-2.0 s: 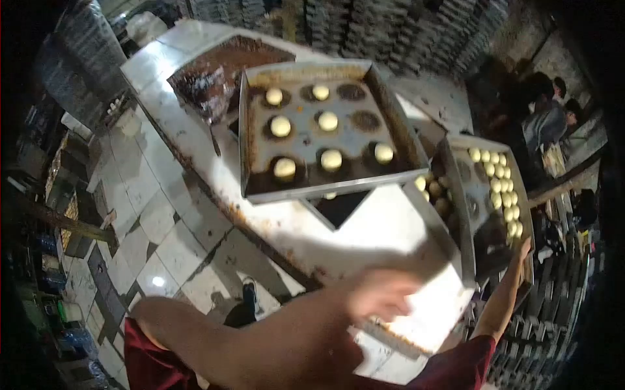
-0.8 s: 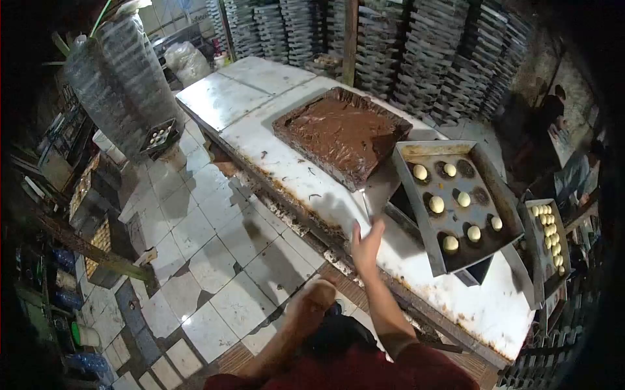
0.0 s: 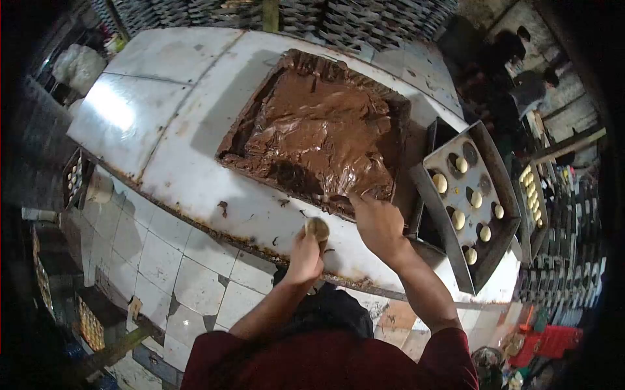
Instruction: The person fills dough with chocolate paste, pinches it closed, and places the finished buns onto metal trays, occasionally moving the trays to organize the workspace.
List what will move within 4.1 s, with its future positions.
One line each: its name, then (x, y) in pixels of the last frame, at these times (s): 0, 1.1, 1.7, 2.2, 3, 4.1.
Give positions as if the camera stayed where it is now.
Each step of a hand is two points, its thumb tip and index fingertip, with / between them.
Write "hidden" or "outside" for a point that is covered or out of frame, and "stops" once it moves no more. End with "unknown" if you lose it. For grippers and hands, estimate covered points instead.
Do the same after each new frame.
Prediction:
pale dough ball: (316, 230) (359, 309) (370, 332) (413, 352) (452, 348) (487, 314)
metal spoon: (344, 199) (384, 247) stops
left hand: (323, 232)/(320, 227) (362, 319)/(365, 293) (362, 345)/(374, 332) (418, 361)/(423, 351) (463, 355)/(469, 348) (495, 318)/(496, 311)
right hand: (363, 211)/(356, 199) (372, 299)/(362, 299) (380, 353)/(392, 345) (423, 377)/(427, 371) (464, 358)/(472, 352) (495, 328)/(499, 321)

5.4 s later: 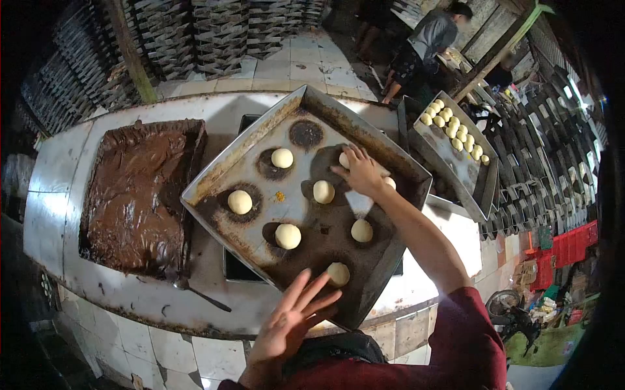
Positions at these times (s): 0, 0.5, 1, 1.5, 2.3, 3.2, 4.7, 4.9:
pale dough ball: hidden (483, 153) (481, 144) (323, 357) (135, 322) (101, 304) outside outside
metal spoon: (202, 295) (202, 295) (202, 295) (202, 295) (140, 257) (198, 273) (212, 291) (212, 291)
left hand: (289, 311)/(306, 270) (283, 363)/(285, 325) (349, 366)/(341, 338) (333, 352)/(320, 337) (148, 332)/(144, 312) (104, 310)/(109, 291) outside outside
right hand: (339, 162)/(351, 143) (446, 118)/(439, 117) (479, 132)/(466, 129) (382, 378)/(375, 374) (138, 267)/(137, 262) (200, 294)/(184, 281) outside outside

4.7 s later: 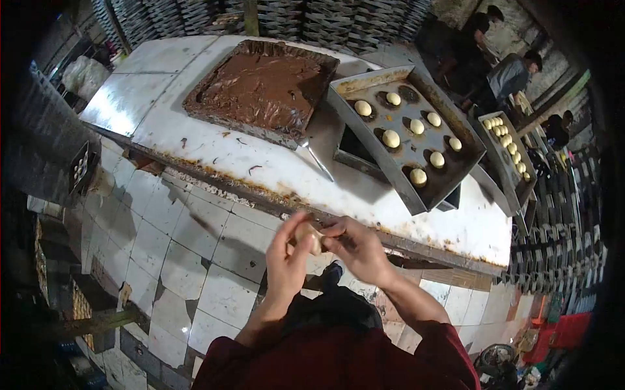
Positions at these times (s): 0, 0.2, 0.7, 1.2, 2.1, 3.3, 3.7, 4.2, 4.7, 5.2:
pale dough ball: (309, 237) (324, 231) (424, 247) (437, 228) (408, 96) (410, 94) (410, 94) (410, 94) (410, 94) hidden
square metal baking tray: (529, 205) (529, 205) (529, 205) (529, 205) (529, 205) (529, 205) (522, 196) (547, 207) (565, 202) (460, 122)
left hand: (309, 234)/(303, 215) (317, 236)/(318, 223) (435, 250)/(439, 238) (452, 227)/(451, 217) (341, 167)/(353, 169) (479, 237)/(474, 238) (479, 239)/(474, 240) (505, 235)/(493, 237) (514, 237)/(511, 219) (389, 149)/(385, 139)
right hand: (324, 248)/(324, 234) (330, 247)/(334, 236) (436, 247)/(438, 239) (455, 221)/(458, 214) (399, 91)/(414, 84) (529, 245)/(522, 245) (516, 209)/(509, 209) (538, 229)/(536, 226) (549, 260)/(550, 255) (487, 197)/(473, 189)

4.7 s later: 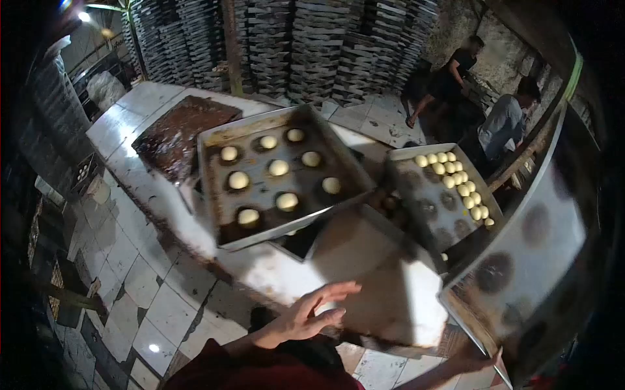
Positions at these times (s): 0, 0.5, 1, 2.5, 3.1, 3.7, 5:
square metal baking tray: (532, 253) (246, 151) (267, 156) (272, 157) (277, 156) stops
left hand: (341, 313)/(351, 285) (176, 183)/(179, 176) (164, 183)/(173, 185) (176, 157)/(184, 160) (178, 274)/(180, 262) (199, 261)/(206, 255) (158, 243)/(167, 239)
right hand: (493, 350)/(500, 340) (263, 239)/(259, 229) (381, 204)/(380, 212) (314, 229)/(329, 221) (433, 221)/(436, 224) (445, 255)/(449, 247) (156, 213)/(155, 205)

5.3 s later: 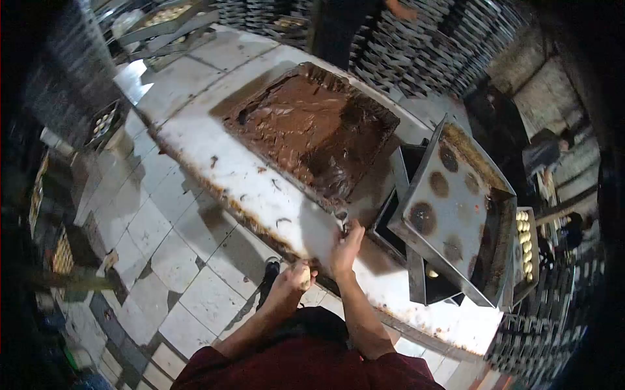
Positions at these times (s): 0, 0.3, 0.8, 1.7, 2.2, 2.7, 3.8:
pale dough ball: (305, 279) (326, 238) (297, 222) (324, 305) (298, 329) (327, 363) (400, 371)
metal spoon: (343, 221) (331, 180) (333, 191) (347, 236) stops
left hand: (310, 274)/(307, 263) (327, 244)/(320, 214) (287, 213)/(298, 210) (324, 312)/(305, 256) (289, 332)/(294, 309) (316, 361)/(324, 359) (405, 375)/(411, 368)
right hand: (344, 230)/(351, 223) (340, 192)/(343, 184) (335, 190)/(335, 186) (338, 274)/(328, 275) (306, 353)/(302, 343) (323, 383)/(342, 379) (402, 383)/(412, 380)

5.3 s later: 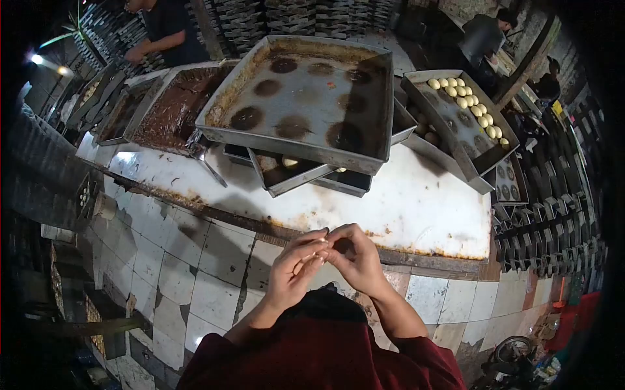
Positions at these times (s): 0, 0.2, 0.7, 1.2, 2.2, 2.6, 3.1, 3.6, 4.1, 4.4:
pale dough ball: (320, 248) (282, 226) (241, 143) (240, 112) (247, 116) stops
pale dough ball: hidden hidden hidden hidden (462, 100) (477, 80) (192, 209) (177, 175) (164, 153) (148, 146)
metal spoon: (211, 170) (211, 170) (211, 170) (211, 170) (211, 170) (211, 170) (211, 170) (183, 134) (169, 145) (204, 159)
left hand: (317, 254)/(321, 241) (280, 220)/(283, 209) (198, 146)/(243, 137) (195, 182)/(236, 165) (322, 254)/(322, 250) (330, 230)/(347, 219) (185, 216)/(193, 205) (176, 182)/(178, 172) (156, 158)/(165, 152) (140, 151)/(150, 144)
right hand: (322, 251)/(327, 244) (288, 237)/(290, 231) (215, 161)/(221, 130) (231, 111)/(237, 89) (465, 93)/(463, 95) (481, 98)/(473, 92) (191, 171)/(191, 165) (178, 141)/(181, 138) (174, 153)/(168, 142) (205, 172)/(202, 156)

